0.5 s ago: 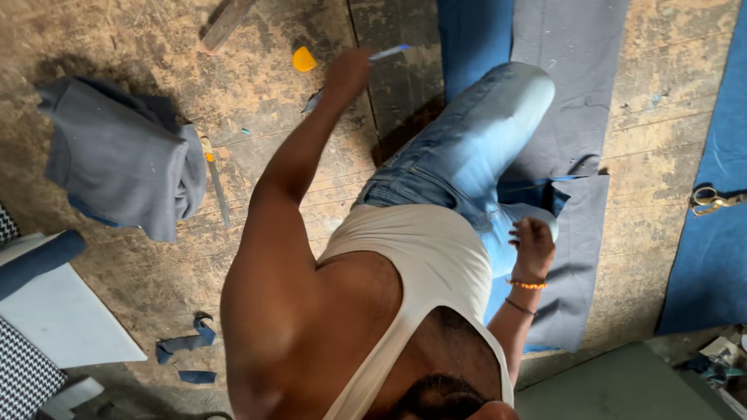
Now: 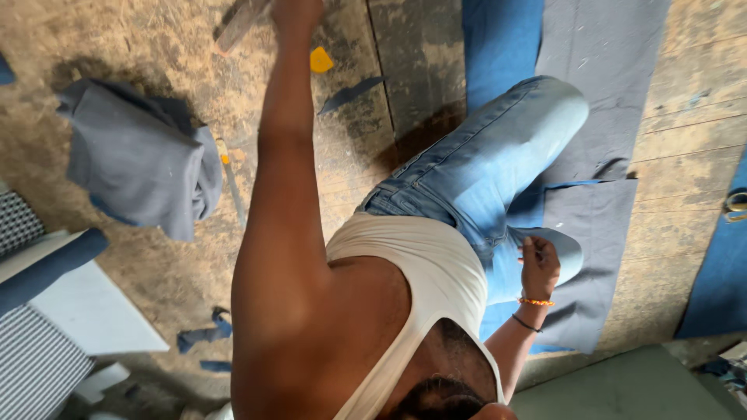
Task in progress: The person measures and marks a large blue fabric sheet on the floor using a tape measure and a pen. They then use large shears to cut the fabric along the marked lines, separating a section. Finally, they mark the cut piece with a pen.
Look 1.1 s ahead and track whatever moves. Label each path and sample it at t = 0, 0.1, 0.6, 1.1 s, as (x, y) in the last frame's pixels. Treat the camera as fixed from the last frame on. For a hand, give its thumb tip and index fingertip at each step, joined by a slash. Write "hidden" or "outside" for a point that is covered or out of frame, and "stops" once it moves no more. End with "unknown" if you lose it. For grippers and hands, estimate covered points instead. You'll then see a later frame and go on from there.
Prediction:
yellow tailor's chalk: (320, 60) (320, 60) (299, 19) (333, 28)
left hand: (321, 16)/outside (328, 44)/(312, 13) (296, 40)/(286, 15) (473, 127)/(487, 111)
right hand: (528, 239)/(528, 238) (527, 239)/(528, 238) (526, 243)/(532, 243) (571, 272)/(580, 270)

